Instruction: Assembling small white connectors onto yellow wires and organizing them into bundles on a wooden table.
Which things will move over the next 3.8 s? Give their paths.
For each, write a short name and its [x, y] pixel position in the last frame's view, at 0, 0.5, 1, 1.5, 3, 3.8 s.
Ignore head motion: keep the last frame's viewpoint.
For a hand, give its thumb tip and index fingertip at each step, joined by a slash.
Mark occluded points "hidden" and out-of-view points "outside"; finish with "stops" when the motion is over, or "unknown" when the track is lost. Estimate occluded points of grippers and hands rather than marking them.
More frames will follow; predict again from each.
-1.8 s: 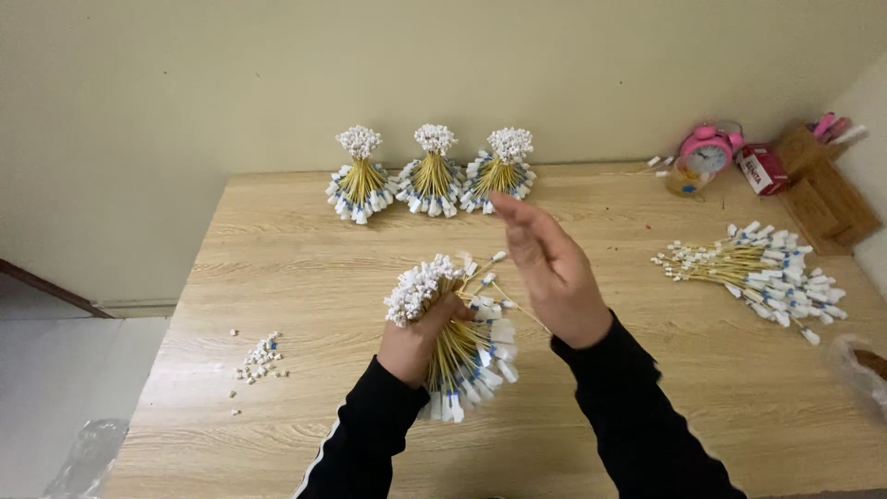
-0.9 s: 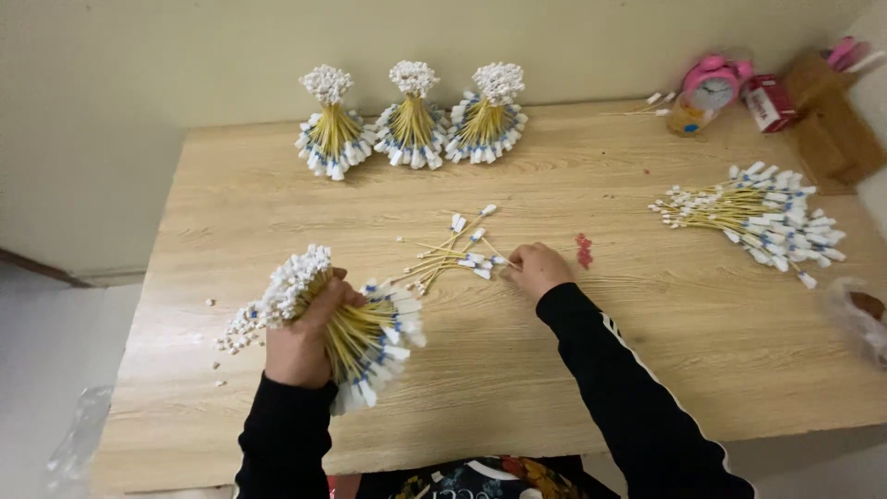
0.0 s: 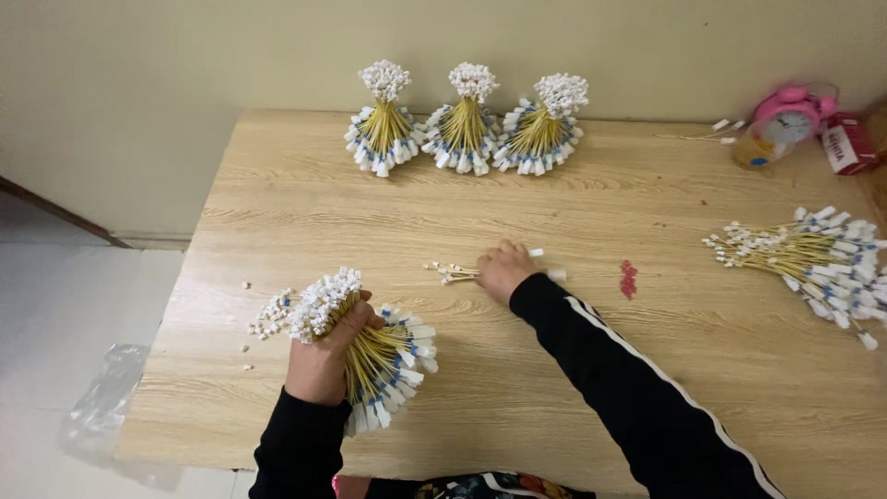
large bundle of yellow wires with white connectors: [360, 347] [386, 347] [390, 353] [411, 321] [478, 313] [484, 320]
small bunch of yellow wires: [488, 273] [590, 251] [561, 300] [566, 325] hidden hidden
left hand: [375, 307]/[378, 307] [391, 306]/[394, 295] [396, 310]/[400, 299] [425, 286]/[431, 284] [496, 293]/[489, 273] [499, 285]/[497, 278]
right hand: [475, 278]/[486, 274] [532, 242]/[520, 237] [526, 261]/[518, 250] [510, 269]/[503, 267] [512, 253]/[494, 244] [510, 270]/[513, 217]

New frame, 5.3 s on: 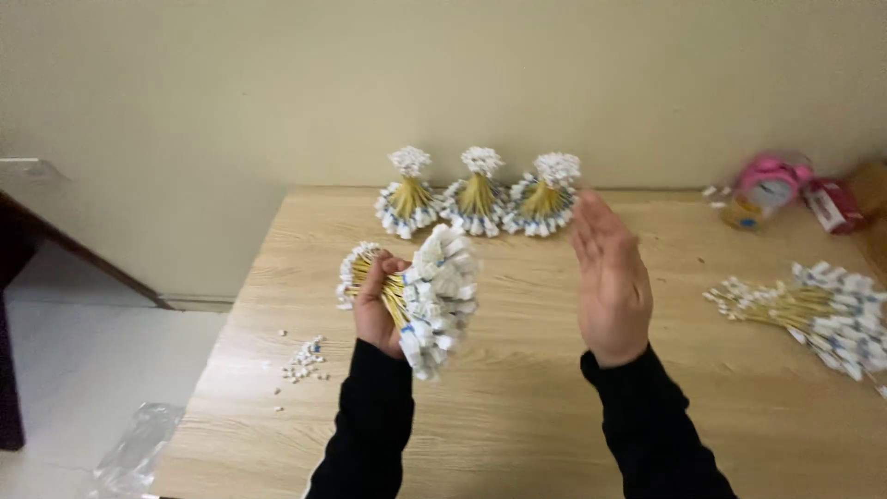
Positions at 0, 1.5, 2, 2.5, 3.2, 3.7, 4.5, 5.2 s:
large bundle of yellow wires with white connectors: [406, 294] hidden hidden hidden [499, 366] [453, 328] [463, 347] [446, 331]
right hand: [626, 241]/[593, 196] [764, 200]/[764, 195] [745, 204]/[750, 209] [691, 180]/[678, 188] [593, 264]/[568, 261] [530, 333]/[498, 294] [617, 305]/[562, 275] [483, 378]/[478, 294]

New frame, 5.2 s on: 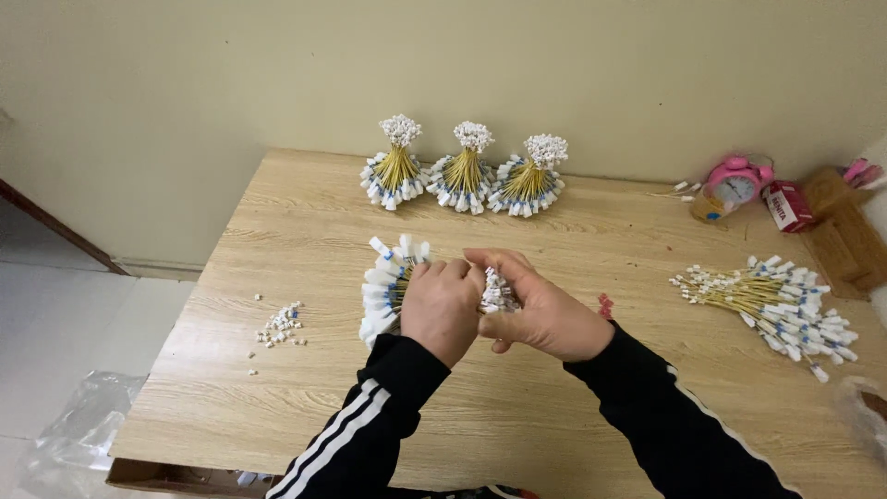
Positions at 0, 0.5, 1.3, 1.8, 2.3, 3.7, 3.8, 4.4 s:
large bundle of yellow wires with white connectors: [437, 291] [427, 293] [473, 334] [471, 318] [460, 318] [326, 169] stops
left hand: [469, 306]/[474, 288] [463, 293]/[458, 283] [499, 302]/[500, 290] [492, 347]/[476, 283] [472, 296]/[452, 249] [410, 248]/[391, 216] [428, 277]/[414, 244] [462, 300]/[424, 264]
right hand: [474, 333]/[469, 257] [460, 329]/[479, 243] [451, 299]/[445, 241] [475, 267]/[477, 247] [433, 296]/[432, 257] [461, 304]/[464, 286] stops

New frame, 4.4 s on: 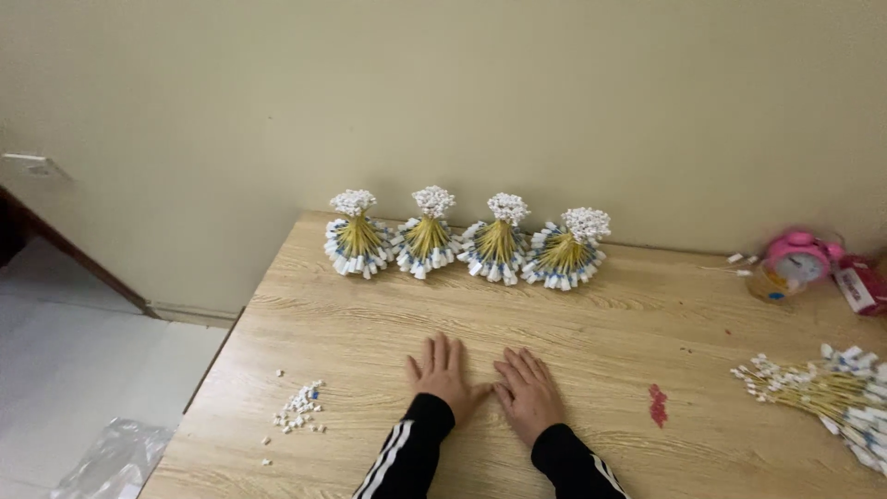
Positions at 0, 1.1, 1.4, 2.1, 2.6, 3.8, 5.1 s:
loose pile of yellow wires with connectors: [825, 394] [825, 394] [825, 394] [855, 410] [824, 404] [535, 342] [525, 347]
pile of tiny red pieces: [657, 405] [657, 405] [657, 405] [657, 405] [657, 405] [657, 405] [667, 447]
left hand: [496, 385]/[455, 340] [496, 389]/[453, 335] [489, 386]/[450, 335] [480, 396]/[447, 336] [483, 388]/[446, 336] [466, 349]/[444, 328] [467, 365]/[466, 357]
right hand: [496, 385]/[496, 364] [634, 398]/[647, 383] [640, 418]/[640, 417] [811, 387]/[806, 362] [768, 385]/[753, 361] [504, 396]/[497, 345] [657, 479]/[651, 443]

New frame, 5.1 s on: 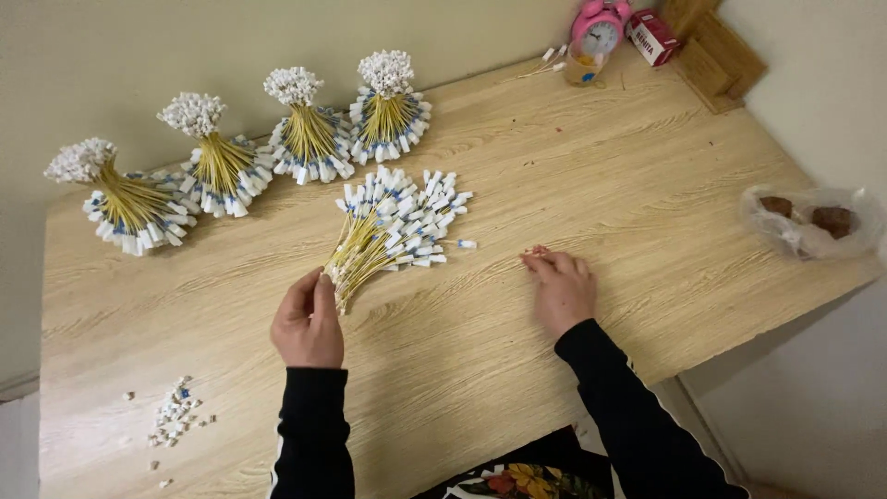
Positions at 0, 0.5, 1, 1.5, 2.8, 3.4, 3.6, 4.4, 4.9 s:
pile of tiny red pieces: [535, 255] [529, 260] [530, 259] hidden [525, 271] stops
single yellow wire with white connector: hidden [383, 303] [403, 304] [406, 310] [386, 329] [393, 338] [396, 337] [402, 342] [407, 341]
left hand: [327, 280]/[323, 272] [344, 316]/[343, 304] [364, 330]/[362, 318] [370, 320]/[371, 313] [379, 324]/[378, 314] [378, 329]/[372, 313] [380, 331]/[370, 313] [382, 340]/[369, 319] [394, 345]/[381, 326]
right hand: [542, 283]/[529, 257] [526, 277]/[525, 269] [509, 279]/[514, 271] [502, 276]/[506, 273] [386, 329]/[381, 325] [382, 334]/[372, 330] [384, 337]/[381, 332] [398, 346]/[388, 334] [414, 332]/[405, 324]

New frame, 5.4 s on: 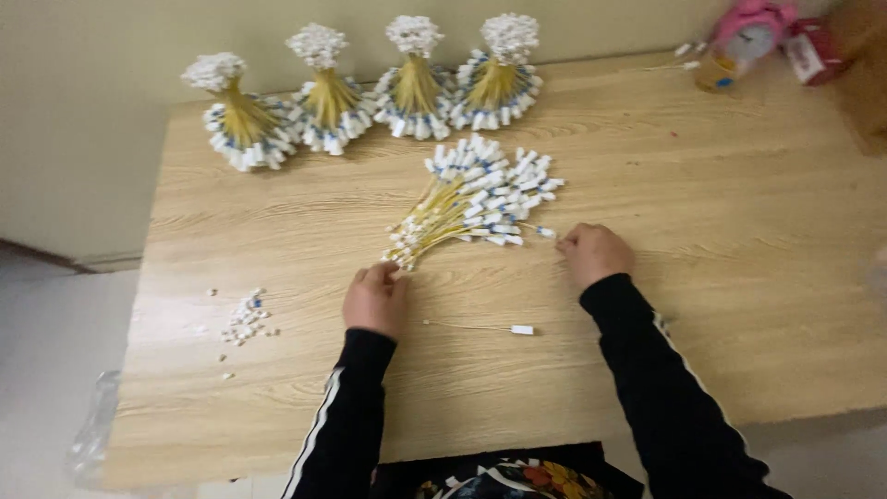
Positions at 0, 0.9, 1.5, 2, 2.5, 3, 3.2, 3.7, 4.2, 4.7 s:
single yellow wire with white connector: hidden hidden [457, 252] [468, 271] [470, 278] [476, 279] [476, 287] [490, 326] stops
left hand: [404, 281]/[395, 270] [412, 226]/[408, 221] [435, 253]/[437, 243] [457, 271]/[451, 256] [454, 274]/[444, 254] [458, 279]/[446, 254] [461, 292]/[449, 268] [407, 250]/[398, 239] [409, 237]/[403, 229] [401, 243]/[399, 229]
right hand: [562, 244]/[568, 243] [532, 253]/[528, 246] [467, 271]/[466, 262] [464, 275]/[460, 268] [461, 277]/[461, 273] [477, 283]/[468, 271] [471, 297]/[463, 286] [465, 316]/[451, 309] [592, 249]/[591, 241] [577, 262]/[583, 256]

